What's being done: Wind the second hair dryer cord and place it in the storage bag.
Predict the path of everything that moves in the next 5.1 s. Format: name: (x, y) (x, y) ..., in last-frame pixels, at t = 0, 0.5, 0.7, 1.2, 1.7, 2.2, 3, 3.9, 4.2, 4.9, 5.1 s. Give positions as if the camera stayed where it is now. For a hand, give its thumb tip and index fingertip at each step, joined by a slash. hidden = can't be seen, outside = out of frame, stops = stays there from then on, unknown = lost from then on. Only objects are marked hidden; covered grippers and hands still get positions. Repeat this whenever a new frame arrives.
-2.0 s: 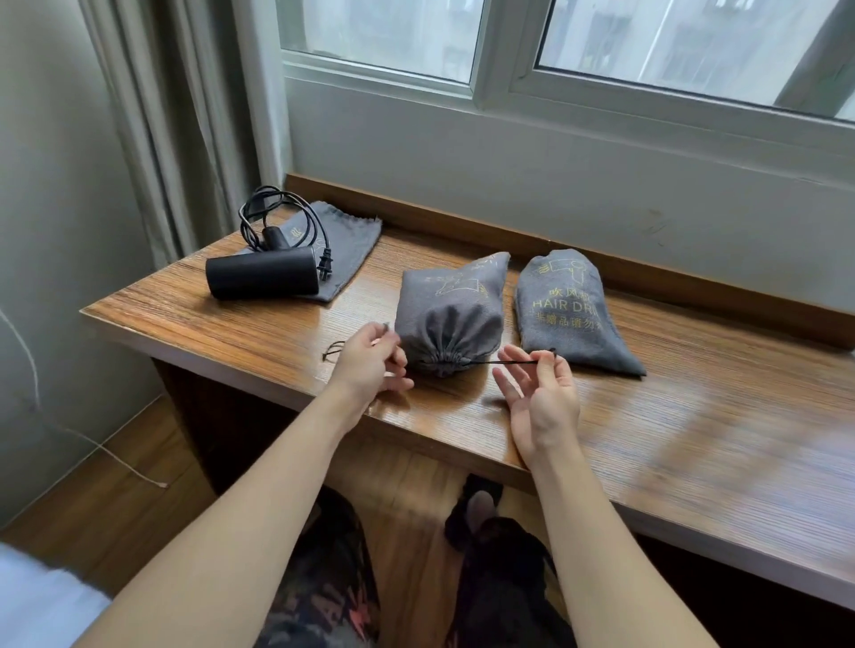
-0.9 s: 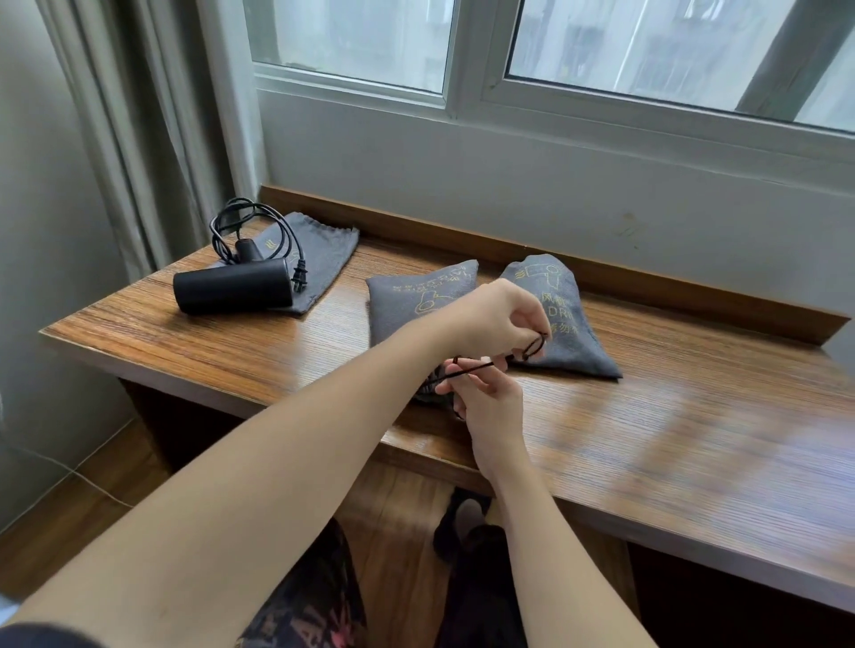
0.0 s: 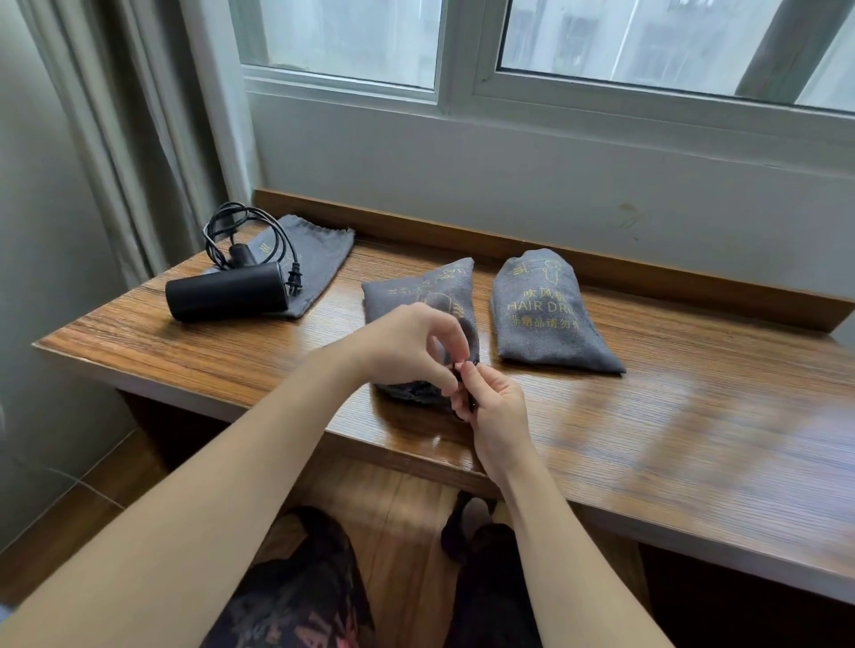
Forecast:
filled gray drawstring bag: (425, 310) (432, 327) (425, 326) (422, 322) (423, 320) (422, 322) (425, 324) (410, 336) (406, 332) (418, 323) (416, 325)
left hand: (457, 391)/(464, 363) (417, 332)/(417, 347) (413, 414)/(417, 411) (460, 387)/(433, 377) (436, 375)/(439, 365) (419, 365)/(435, 368) (404, 322)/(405, 311) (454, 313)/(460, 301) (476, 317)/(479, 305) (444, 389)/(439, 372) (419, 370)/(433, 365)
right hand: (461, 363)/(446, 378) (460, 362)/(444, 371) (461, 363)/(445, 368) (455, 365)/(437, 369) (461, 365)/(442, 367) (459, 367)/(443, 370) (461, 369)/(448, 365) (436, 361)/(432, 364) (429, 379)/(423, 394) (451, 369)/(433, 374) (454, 369)/(440, 377)

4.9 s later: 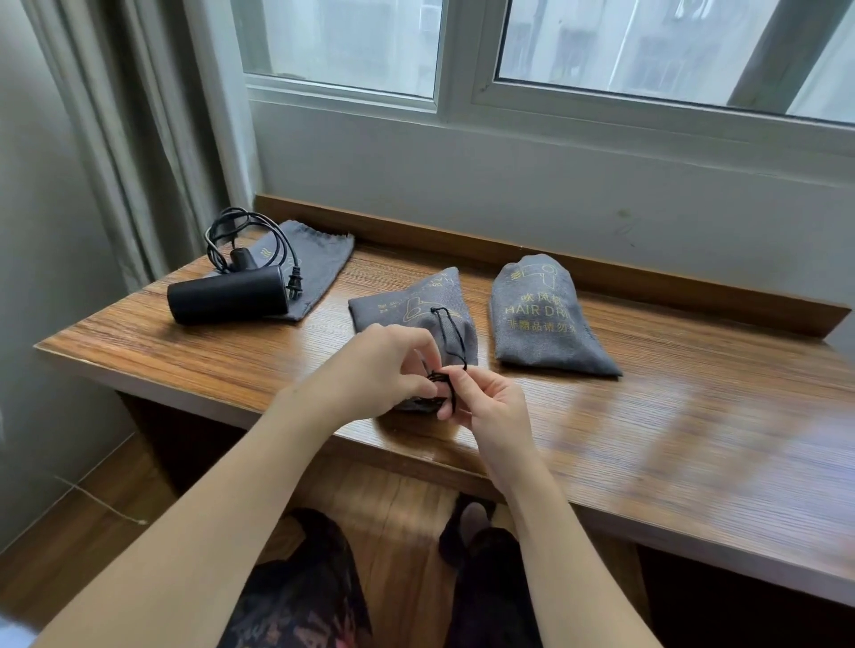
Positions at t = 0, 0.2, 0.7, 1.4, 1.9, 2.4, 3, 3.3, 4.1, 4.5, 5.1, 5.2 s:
left hand: (443, 390)/(437, 373) (418, 371)/(431, 366) (409, 397)/(422, 403) (434, 387)/(433, 388) (436, 386)/(446, 386) (406, 349)/(413, 358) (343, 367)/(347, 376) (349, 369)/(356, 378) (484, 396)/(469, 377) (468, 380)/(470, 383) (454, 386)/(458, 384) (460, 378)/(455, 377)
right hand: (449, 370)/(432, 375) (452, 371)/(438, 378) (452, 376)/(438, 383) (452, 404)/(435, 384) (437, 398)/(439, 385) (440, 388)/(458, 379) (463, 388)/(465, 380) (471, 383)/(469, 378) (494, 393)/(492, 394) (495, 392)/(489, 392) (454, 391)/(447, 387) (445, 401)/(437, 399)

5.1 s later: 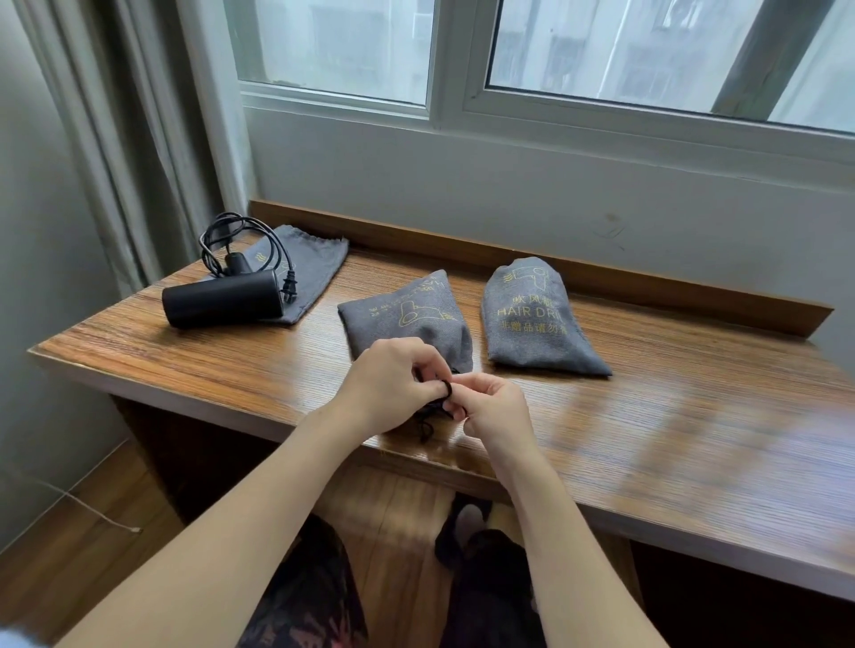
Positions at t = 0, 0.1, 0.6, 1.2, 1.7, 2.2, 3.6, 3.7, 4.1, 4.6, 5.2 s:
left hand: (447, 386)/(450, 383) (452, 378)/(448, 377) (434, 409)/(455, 396) (451, 398)/(460, 393) (448, 387)/(453, 386) (459, 387)/(463, 387) (453, 413)/(447, 399) (451, 413)/(445, 400) (440, 407)/(444, 409) (440, 397)/(447, 399) (470, 395)/(457, 383)
right hand: (447, 391)/(440, 387) (438, 400)/(430, 398) (456, 386)/(453, 382) (443, 397)/(440, 397) (449, 396)/(441, 392) (430, 397)/(434, 411) (456, 392)/(439, 395) (456, 393)/(438, 395) (454, 391)/(437, 394) (454, 423)/(438, 396) (438, 407)/(441, 395)

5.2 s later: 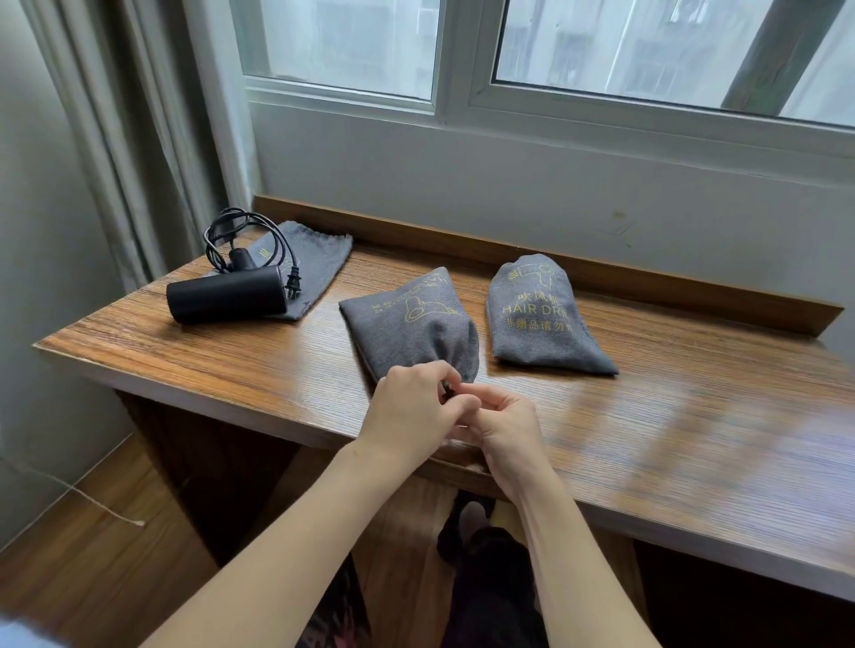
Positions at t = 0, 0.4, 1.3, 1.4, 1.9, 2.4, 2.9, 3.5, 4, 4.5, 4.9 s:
filled gray drawstring bag: (414, 331) (414, 331) (415, 331) (415, 330) (414, 333) (415, 335) (390, 342) (396, 430) (408, 390) (421, 328) (426, 304)
left hand: (476, 392)/(462, 380) (437, 396)/(446, 393) (432, 390)/(438, 391) (430, 391)/(434, 393) (429, 408)/(430, 412) (371, 370)/(409, 310) (432, 390)/(431, 332) (452, 365)/(428, 329) (435, 342)/(412, 295) (443, 291)/(422, 260) (443, 264)/(425, 242)
right hand: (443, 404)/(446, 392) (449, 404)/(452, 387) (459, 402)/(460, 391) (459, 400)/(466, 390) (492, 385)/(497, 384) (422, 350)/(456, 322) (442, 371)/(447, 345) (444, 357)/(469, 326) (433, 326)/(447, 303) (444, 281)/(452, 266) (448, 259)/(453, 246)

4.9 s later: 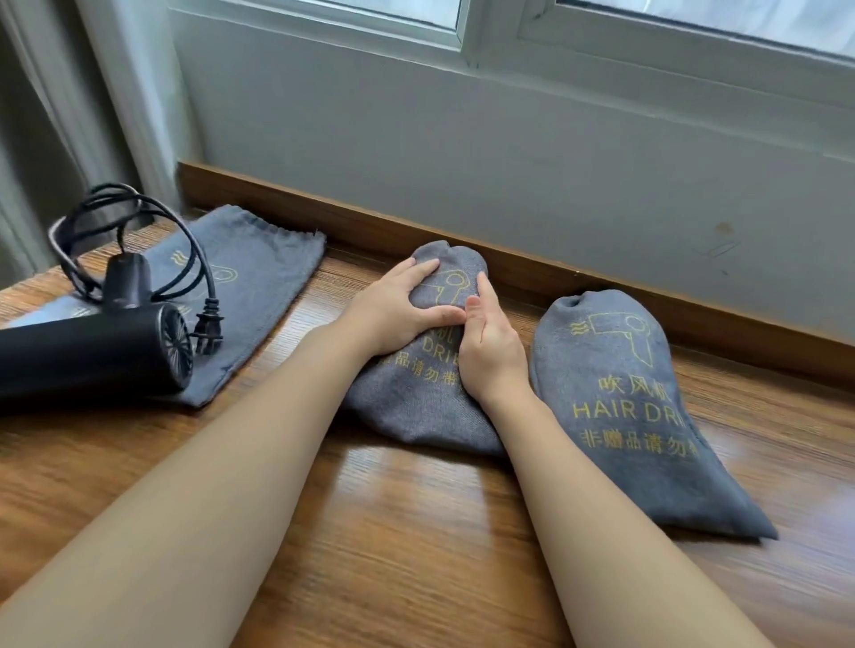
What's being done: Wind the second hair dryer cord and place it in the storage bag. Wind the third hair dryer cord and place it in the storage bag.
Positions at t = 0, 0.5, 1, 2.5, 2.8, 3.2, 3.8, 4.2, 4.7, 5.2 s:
filled gray drawstring bag: (432, 353) (436, 345) (426, 331) stops
black hair dryer with cord: (94, 345) (94, 345) (70, 353) (680, 612) (701, 627) outside outside outside outside outside
left hand: (469, 309)/(436, 258) (449, 306)/(424, 258) (230, 360)/(192, 258) (535, 561)/(522, 482) (552, 603)/(511, 525) (542, 626)/(537, 496) (476, 594)/(399, 529) (345, 503)/(305, 520) (311, 520)/(311, 513) (334, 579)/(329, 528)
right hand: (475, 295)/(481, 269) (471, 293)/(483, 268) (415, 411)/(450, 356) (718, 561)/(692, 546) (658, 595)/(687, 529) (684, 625)/(734, 506) outside/(457, 581) outside/(452, 590) outside/(438, 581) (492, 595)/(489, 564)

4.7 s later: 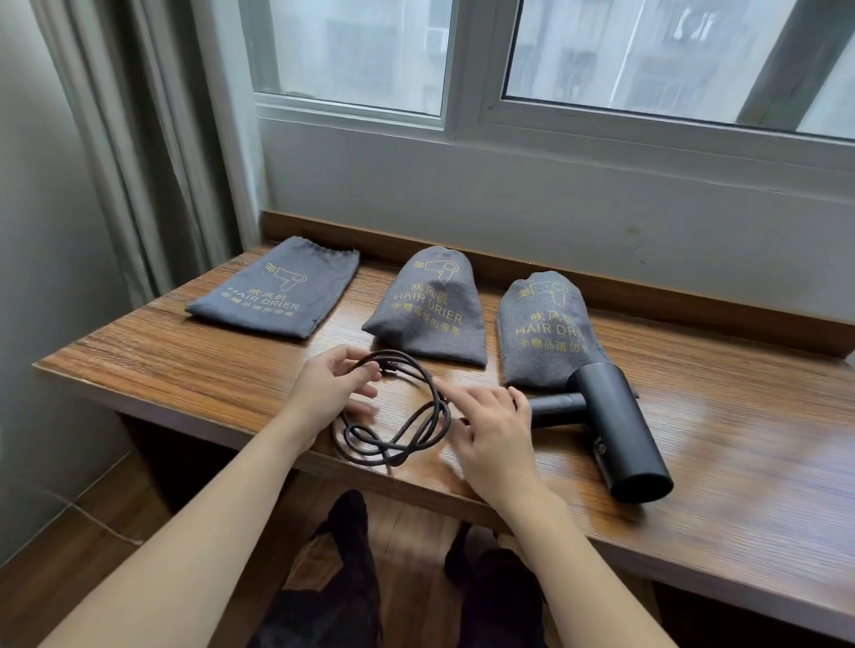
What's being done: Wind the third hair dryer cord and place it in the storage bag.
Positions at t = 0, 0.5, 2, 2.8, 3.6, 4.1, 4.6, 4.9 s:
left hand: (373, 367)/(373, 363) (387, 378)/(382, 365) (391, 375)/(407, 350) (375, 318)/(388, 310) (420, 434)/(413, 360) (435, 382)/(428, 358) (448, 424)/(455, 414) (461, 394)/(461, 394)
right hand: (444, 415)/(434, 383) (456, 375)/(455, 366) (471, 396)/(462, 374) (476, 397)/(476, 377) (479, 407)/(489, 373) (470, 419)/(494, 389) (480, 413)/(499, 387) (473, 415)/(489, 387)

